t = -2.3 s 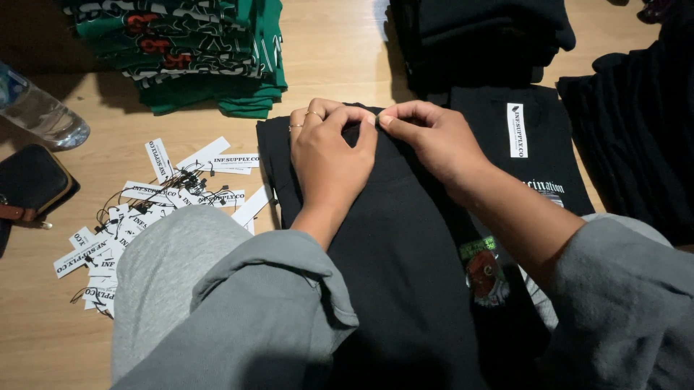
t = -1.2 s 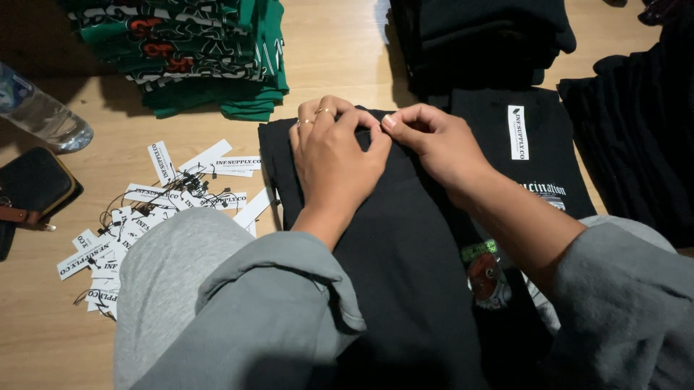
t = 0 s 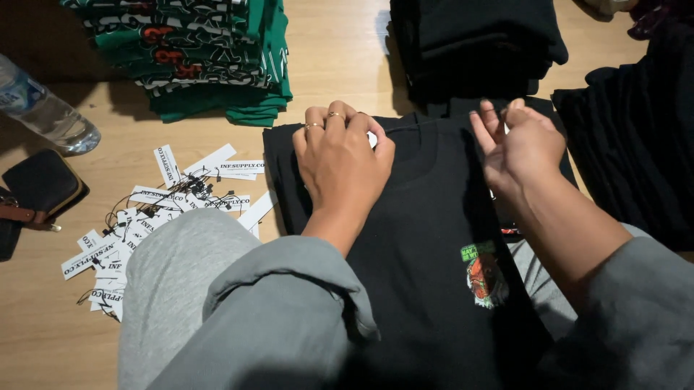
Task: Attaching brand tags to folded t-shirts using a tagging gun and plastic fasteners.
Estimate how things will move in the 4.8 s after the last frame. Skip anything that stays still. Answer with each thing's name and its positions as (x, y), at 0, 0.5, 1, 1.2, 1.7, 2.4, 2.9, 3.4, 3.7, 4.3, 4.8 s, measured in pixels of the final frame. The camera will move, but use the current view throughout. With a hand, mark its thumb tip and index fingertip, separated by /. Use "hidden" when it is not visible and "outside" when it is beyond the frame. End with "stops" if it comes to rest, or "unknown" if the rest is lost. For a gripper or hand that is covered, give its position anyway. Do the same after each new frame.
white INF.SUPPLY.CO brand tag: (372, 140) (368, 139) (366, 135) (383, 159) (420, 163) (397, 171) (395, 172) (397, 172) (400, 170) (387, 156) (385, 157)
left hand: (376, 134)/(370, 133) (390, 147)/(355, 125) (360, 128)/(355, 126) (370, 132)/(362, 128) (434, 155)/(387, 118) (398, 173)/(389, 129) (398, 175)/(388, 134) (407, 178)/(390, 132) (435, 206)/(387, 131) (400, 172)/(383, 131) (402, 175)/(383, 132)
right hand: (518, 102)/(520, 106) (411, 140)/(419, 136) (411, 148)/(417, 143) (411, 149)/(416, 145) (417, 162)/(420, 148) (432, 145)/(436, 143) (430, 144)/(435, 145) (430, 147)/(433, 144) (424, 147)/(425, 139) (405, 172)/(415, 164) (389, 185)/(416, 159)

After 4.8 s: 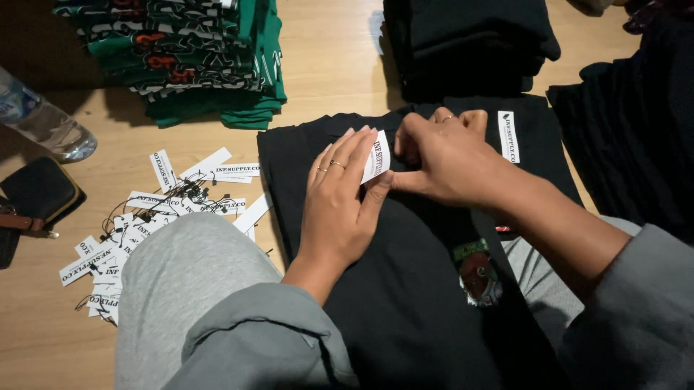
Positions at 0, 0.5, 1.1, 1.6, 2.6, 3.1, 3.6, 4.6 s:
right hand: (382, 185)/(409, 159) (387, 182)/(401, 156) (416, 138)/(401, 126) (396, 167)/(393, 152) (379, 178)/(421, 170) (406, 153)/(399, 137) (407, 169)/(400, 156) (380, 178)/(410, 176)

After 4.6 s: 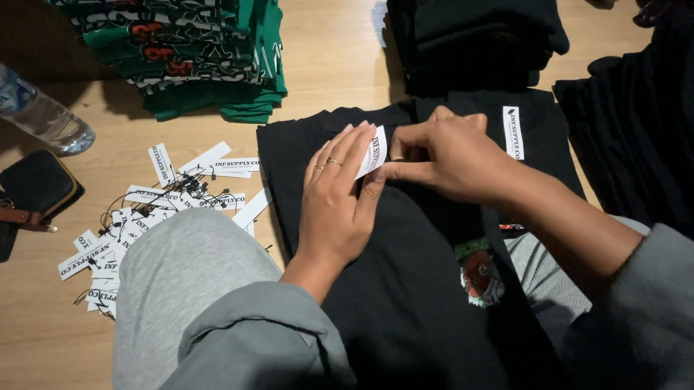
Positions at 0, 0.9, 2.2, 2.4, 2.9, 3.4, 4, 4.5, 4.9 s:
white INF.SUPPLY.CO brand tag: (373, 153) (373, 153) (383, 160) (386, 160) (384, 160) (387, 162) stops
left hand: (384, 171)/(373, 129) (386, 171)/(372, 127) (391, 189)/(380, 131) (394, 189)/(381, 131) (396, 193)/(380, 130) (394, 184)/(381, 132) (387, 178)/(379, 130) (391, 183)/(377, 128) (424, 204)/(377, 131)
right hand: (381, 176)/(411, 174) (387, 178)/(389, 157) (395, 177)/(391, 174) (398, 174)/(391, 183) (397, 173)/(391, 177) (388, 187)/(409, 175) (410, 164)/(406, 144) (405, 143)/(395, 120) (411, 154)/(395, 129)

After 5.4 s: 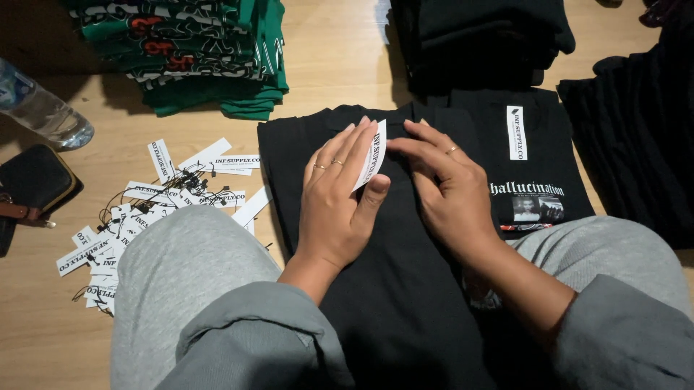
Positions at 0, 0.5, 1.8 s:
white INF.SUPPLY.CO brand tag: (372, 155) (380, 163) (387, 167)
left hand: (388, 179)/(375, 125) (400, 194)/(380, 127) (369, 163)/(355, 120)
right hand: (414, 167)/(390, 148) (420, 179)/(395, 167) (414, 152)/(407, 122)

